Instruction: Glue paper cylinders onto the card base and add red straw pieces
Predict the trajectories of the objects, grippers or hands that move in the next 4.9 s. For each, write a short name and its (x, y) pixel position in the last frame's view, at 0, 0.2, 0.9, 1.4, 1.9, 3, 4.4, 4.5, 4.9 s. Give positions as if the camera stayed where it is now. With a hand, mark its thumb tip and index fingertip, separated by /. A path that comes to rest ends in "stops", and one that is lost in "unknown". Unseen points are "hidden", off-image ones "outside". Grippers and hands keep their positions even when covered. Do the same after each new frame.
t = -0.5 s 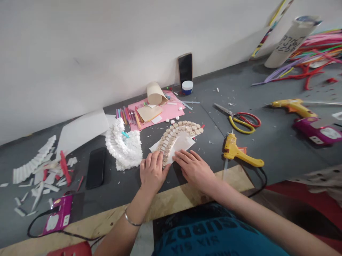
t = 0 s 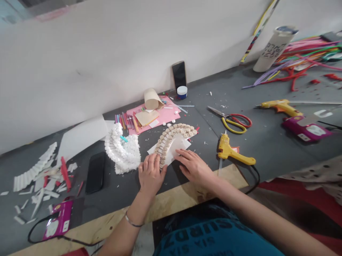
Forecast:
left hand: (166, 164)/(159, 155) (165, 163)/(158, 154) (163, 161)/(158, 153) (163, 162)/(159, 153) (163, 163)/(159, 154) (164, 163)/(159, 154) (164, 163)/(159, 154) (165, 164)/(159, 154) (155, 158)/(153, 157)
right hand: (184, 164)/(174, 157) (189, 157)/(183, 148) (195, 134)/(194, 134) (189, 144)/(187, 143) (186, 142)/(185, 142) (184, 140)/(184, 139) stops

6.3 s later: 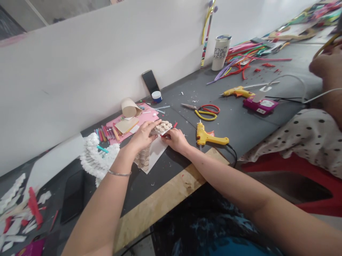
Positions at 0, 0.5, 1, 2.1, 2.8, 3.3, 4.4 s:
short red straw piece: (165, 137) (165, 137) (164, 137) (163, 137) (163, 138) (166, 147) (164, 173)
left hand: (156, 134)/(161, 120) (157, 136)/(159, 119) (153, 141)/(152, 121) (154, 141)/(153, 123) (152, 137)/(154, 126) (147, 137)/(146, 125) (164, 172)/(167, 173)
right hand: (163, 139)/(162, 138) (164, 140)/(162, 138) (164, 140)/(164, 138) (163, 140)/(164, 138) (164, 142)/(161, 141) (167, 149)/(164, 149) (208, 149)/(199, 140)

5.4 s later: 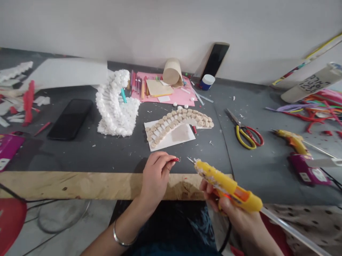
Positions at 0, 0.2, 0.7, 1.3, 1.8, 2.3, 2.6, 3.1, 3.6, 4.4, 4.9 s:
short red straw piece: (175, 160) (176, 160) (176, 161) (177, 161) (172, 157) (180, 154) (185, 155) (184, 156) (183, 156) (185, 140) (188, 140)
yellow hot glue gun: (227, 186) (218, 192) (217, 192) (218, 192) (218, 193) (238, 217) (239, 222) (234, 219) (232, 216) (240, 147) (237, 152)
left hand: (172, 160)/(176, 160) (173, 160)/(177, 160) (174, 161)/(178, 160) (174, 161)/(179, 159) (171, 158)/(173, 158) (181, 149)/(178, 155) (187, 149)/(183, 158) (183, 149)/(180, 158) (183, 150)/(180, 158) (187, 143)/(185, 146) (192, 142)/(191, 141)
right hand: (219, 195)/(210, 191) (207, 202)/(203, 203) (204, 197)/(205, 203) (201, 196)/(209, 206) (203, 200)/(206, 201) (212, 218)/(213, 208) (213, 219)/(215, 214) (207, 210)/(220, 218) (206, 204)/(221, 217) (232, 153)/(240, 149) (215, 150)/(211, 146)

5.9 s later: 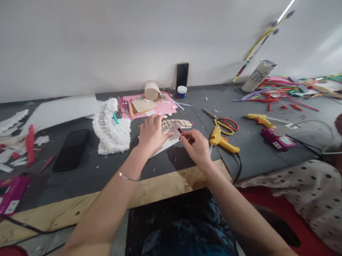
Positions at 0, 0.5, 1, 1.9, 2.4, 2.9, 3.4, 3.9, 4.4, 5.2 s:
short red straw piece: (182, 137) (181, 140) (181, 136) (176, 132) (174, 134) stops
right hand: (183, 138)/(183, 138) (182, 140)/(182, 140) (181, 138)/(180, 138) (179, 132)/(180, 134) (177, 131)/(180, 134) (177, 130)/(179, 132) (175, 132)/(181, 138) (176, 132)/(179, 136) stops

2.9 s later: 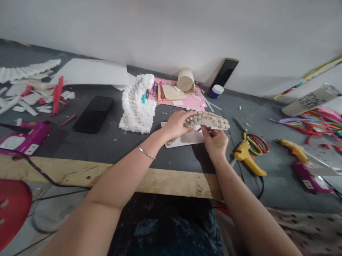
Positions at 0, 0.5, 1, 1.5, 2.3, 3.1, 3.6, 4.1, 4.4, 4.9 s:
left hand: (190, 129)/(196, 113) (191, 129)/(197, 114) (191, 129)/(197, 115) (190, 130)/(196, 115) (191, 130)/(196, 114) (190, 130)/(195, 113) (190, 127)/(193, 110) (191, 115)/(188, 102) (180, 91)/(175, 92) (163, 133)/(161, 139)
right hand: (203, 128)/(203, 130) (201, 129)/(203, 138) (201, 130)/(200, 135) (200, 130)/(200, 134) (201, 129)/(199, 135) (200, 130)/(200, 133) (198, 131)/(197, 133) (213, 134)/(206, 132) (210, 139)/(205, 138) (206, 140)/(202, 139)

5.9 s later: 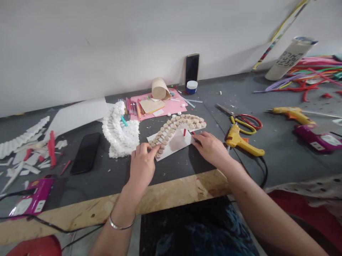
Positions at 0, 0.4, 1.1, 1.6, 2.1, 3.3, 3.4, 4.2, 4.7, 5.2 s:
beige paper-cylinder staircase on white card base: (173, 134) (173, 134) (173, 134) (173, 133) (175, 133) (175, 128) (173, 127) (174, 127) (173, 126) (168, 131)
short red straw piece: (184, 132) (184, 132) (185, 132) (185, 131) (186, 132) (184, 132) (183, 132) (184, 132) (179, 134) (170, 137)
short red straw piece: (192, 133) (192, 133) (192, 133) (192, 133) hidden (222, 125) (218, 124) (192, 108) (195, 113) (193, 121)
left hand: (150, 155)/(159, 147) (150, 155)/(159, 147) (150, 153)/(158, 146) (151, 152)/(157, 144) (153, 151)/(158, 144) (167, 145)/(168, 146) (165, 144)/(166, 145) (174, 145)/(176, 141) (169, 142)/(170, 140) (161, 146)/(157, 141)
right hand: (195, 141)/(193, 142) (195, 141)/(193, 142) (194, 141)/(192, 141) (200, 131)/(198, 133) (196, 129)/(196, 132) (214, 133)/(213, 133) (210, 130)/(210, 131) (184, 115)/(186, 115) (188, 118)/(189, 118) (187, 127)/(189, 127)

